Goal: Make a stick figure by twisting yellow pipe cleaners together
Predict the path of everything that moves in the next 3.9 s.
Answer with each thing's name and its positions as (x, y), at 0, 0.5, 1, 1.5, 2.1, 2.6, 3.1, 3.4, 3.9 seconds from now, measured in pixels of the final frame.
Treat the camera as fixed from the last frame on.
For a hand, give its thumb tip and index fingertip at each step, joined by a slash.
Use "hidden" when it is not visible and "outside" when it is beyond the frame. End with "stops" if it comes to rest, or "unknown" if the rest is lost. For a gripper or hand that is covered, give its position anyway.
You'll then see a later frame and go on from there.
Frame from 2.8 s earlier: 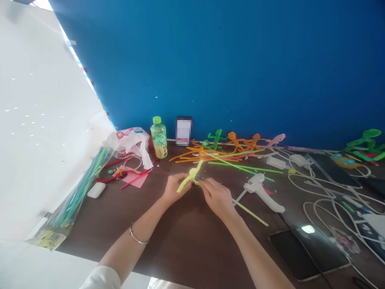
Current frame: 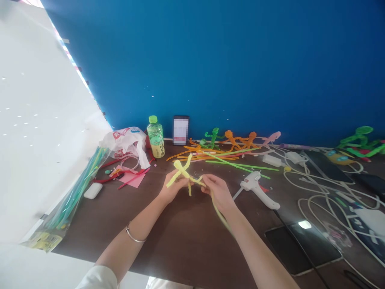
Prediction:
yellow pipe cleaner stick figure: (184, 173) (182, 174) (176, 175) (182, 179) stops
yellow pipe cleaner: (217, 210) (215, 215) (220, 225) (232, 196) (231, 196) (230, 200) (234, 196) (229, 199) (208, 178)
left hand: (190, 179)/(189, 176) (192, 181)/(190, 178) (190, 177)/(189, 177) (194, 185)/(193, 185) (191, 180)/(191, 178) (192, 182)/(192, 181) (193, 184)/(193, 184) (190, 179)/(191, 179) (193, 185)/(193, 186)
right hand: (202, 176)/(201, 179) (201, 178)/(198, 178) (192, 185)/(191, 193) (202, 180)/(199, 181) (199, 184)/(195, 184) (200, 180)/(197, 184) (203, 181)/(199, 180) (198, 183)/(196, 189) (205, 178)/(202, 180)

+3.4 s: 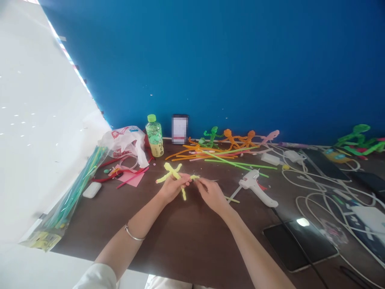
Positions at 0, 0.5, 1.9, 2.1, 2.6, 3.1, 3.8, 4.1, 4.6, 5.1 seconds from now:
yellow pipe cleaner: (228, 197) (207, 176) (199, 179) (195, 177) (197, 177) (193, 175) (208, 182) (200, 181) (192, 179) (196, 180)
left hand: (189, 177)/(190, 178) (192, 184)/(192, 184) (186, 174)/(186, 173) (186, 173)/(186, 172) (190, 178)/(190, 177) (192, 177)/(193, 176) (196, 187)/(196, 189) (195, 186)/(195, 189) (188, 175)/(189, 175) (191, 180)/(191, 179)
right hand: (197, 182)/(195, 187) (204, 177)/(201, 178) (200, 183)/(199, 187) (199, 183)/(199, 188) (202, 181)/(196, 179) (198, 184)/(191, 180) (200, 179)/(198, 180) (199, 178)/(198, 183) (195, 186)/(194, 188) (202, 180)/(198, 178)

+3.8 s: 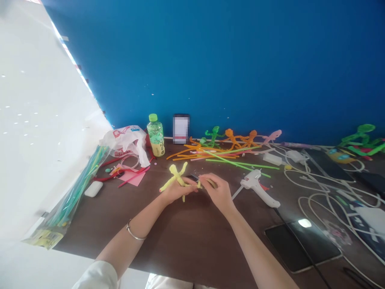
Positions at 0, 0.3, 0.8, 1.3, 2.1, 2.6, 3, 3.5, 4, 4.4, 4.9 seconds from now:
yellow pipe cleaner stick figure: (180, 180) (179, 178) (173, 176) (176, 177) stops
yellow pipe cleaner: (209, 182) (201, 181) (193, 179) (197, 179) (196, 180) (193, 179) (197, 182) (197, 180) stops
left hand: (197, 186)/(198, 188) (196, 186)/(196, 188) (190, 175)/(190, 175) (193, 180)/(193, 179) (193, 179)/(192, 179) (191, 179)/(191, 178) (194, 184)/(194, 183) (195, 182)/(195, 184) (194, 180)/(191, 180) stops
right hand: (202, 179)/(199, 179) (200, 178)/(199, 183) (196, 185)/(195, 188) (203, 180)/(200, 177) (195, 185)/(193, 188) (197, 183)/(194, 185) (201, 181)/(197, 179) (200, 180)/(196, 183) (198, 182)/(195, 190) (196, 184)/(195, 192) (197, 185)/(197, 189)

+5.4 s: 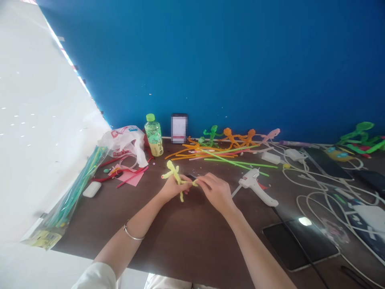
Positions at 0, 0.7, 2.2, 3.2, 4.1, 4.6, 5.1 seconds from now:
left hand: (193, 184)/(192, 184) (191, 182)/(192, 181) (193, 186)/(192, 185) (189, 177)/(188, 177) (194, 188)/(193, 186) (190, 179)/(190, 181) (190, 180)/(189, 178)
right hand: (199, 180)/(197, 181) (194, 183)/(191, 188) (198, 179)/(196, 181) (196, 180)/(195, 187) (199, 183)/(196, 185) (194, 180)/(192, 187) (195, 183)/(192, 186)

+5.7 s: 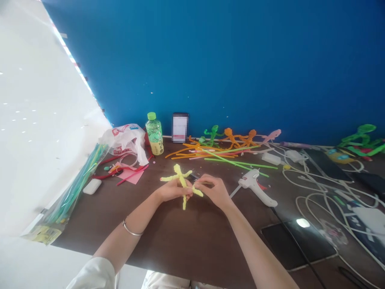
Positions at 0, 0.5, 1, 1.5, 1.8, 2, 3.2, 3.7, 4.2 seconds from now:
yellow pipe cleaner stick figure: (182, 181) (178, 174) (181, 172) (181, 175) (182, 177) (185, 179) (180, 174) (186, 181) (179, 173)
yellow pipe cleaner: (195, 186) (195, 178) (196, 176) (193, 178) (194, 178) (194, 178) (192, 177) (197, 187) (193, 176)
left hand: (192, 190)/(191, 191) (192, 178)/(189, 177) (190, 176)/(190, 174) (190, 178)/(189, 178) (191, 183)/(192, 181) (194, 191)/(193, 189) (190, 178)/(189, 178) (195, 192)/(195, 190) (190, 177)/(189, 176)
right hand: (195, 183)/(195, 185) (192, 180)/(188, 184) (198, 178)/(196, 182) (193, 183)/(194, 193) (197, 182)/(196, 186) (196, 184)/(194, 187) (195, 182)/(193, 185) (197, 180)/(199, 183) (191, 183)/(191, 190)

